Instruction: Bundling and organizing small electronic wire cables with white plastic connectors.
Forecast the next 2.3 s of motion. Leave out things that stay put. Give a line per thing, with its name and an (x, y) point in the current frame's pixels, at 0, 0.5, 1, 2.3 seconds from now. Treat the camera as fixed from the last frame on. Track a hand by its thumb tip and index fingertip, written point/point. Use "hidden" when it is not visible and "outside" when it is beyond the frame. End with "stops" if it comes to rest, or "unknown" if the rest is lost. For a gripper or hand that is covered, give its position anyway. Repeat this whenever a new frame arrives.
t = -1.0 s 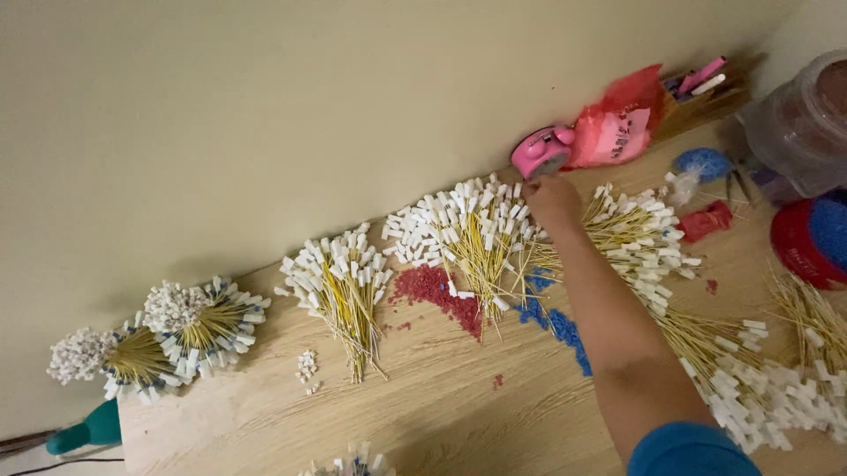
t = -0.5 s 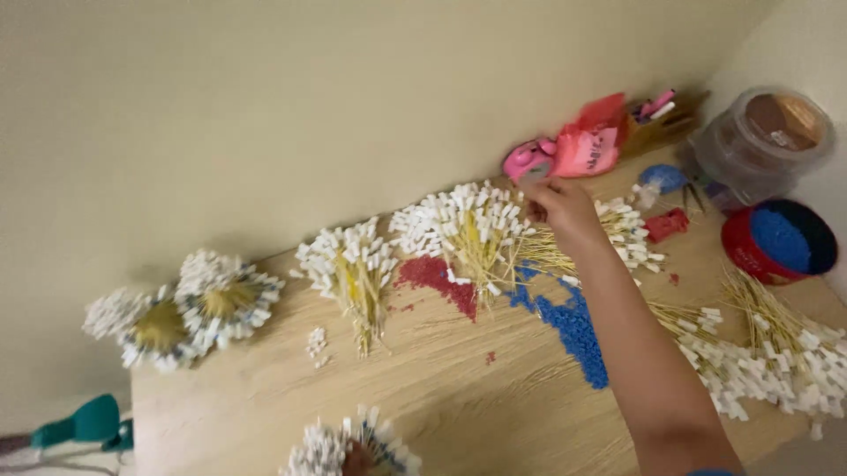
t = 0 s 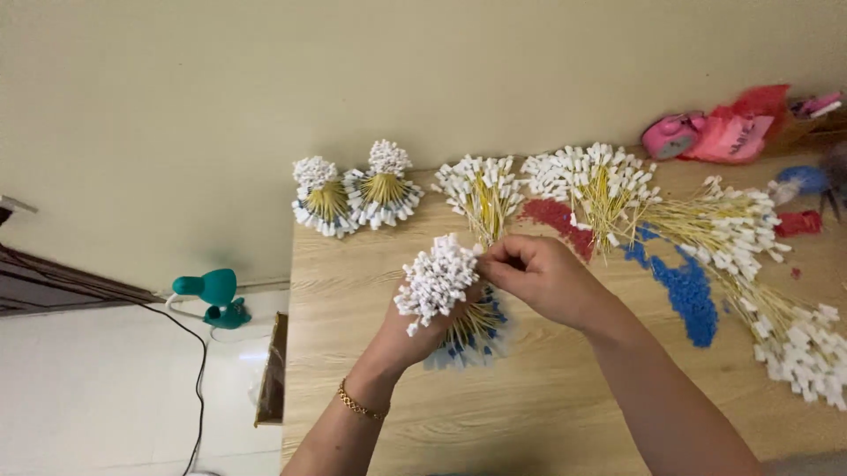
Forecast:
bundle of yellow wires with white connectors and blue sleeves: (453, 301) (405, 367) (380, 321) (373, 329)
left hand: (473, 296)/(472, 271) (418, 353)/(424, 344) (415, 308)/(415, 302) (417, 336)/(418, 318)
right hand: (486, 268)/(483, 273) (500, 304)/(478, 306) (410, 395)/(382, 366) (390, 377)/(413, 309)

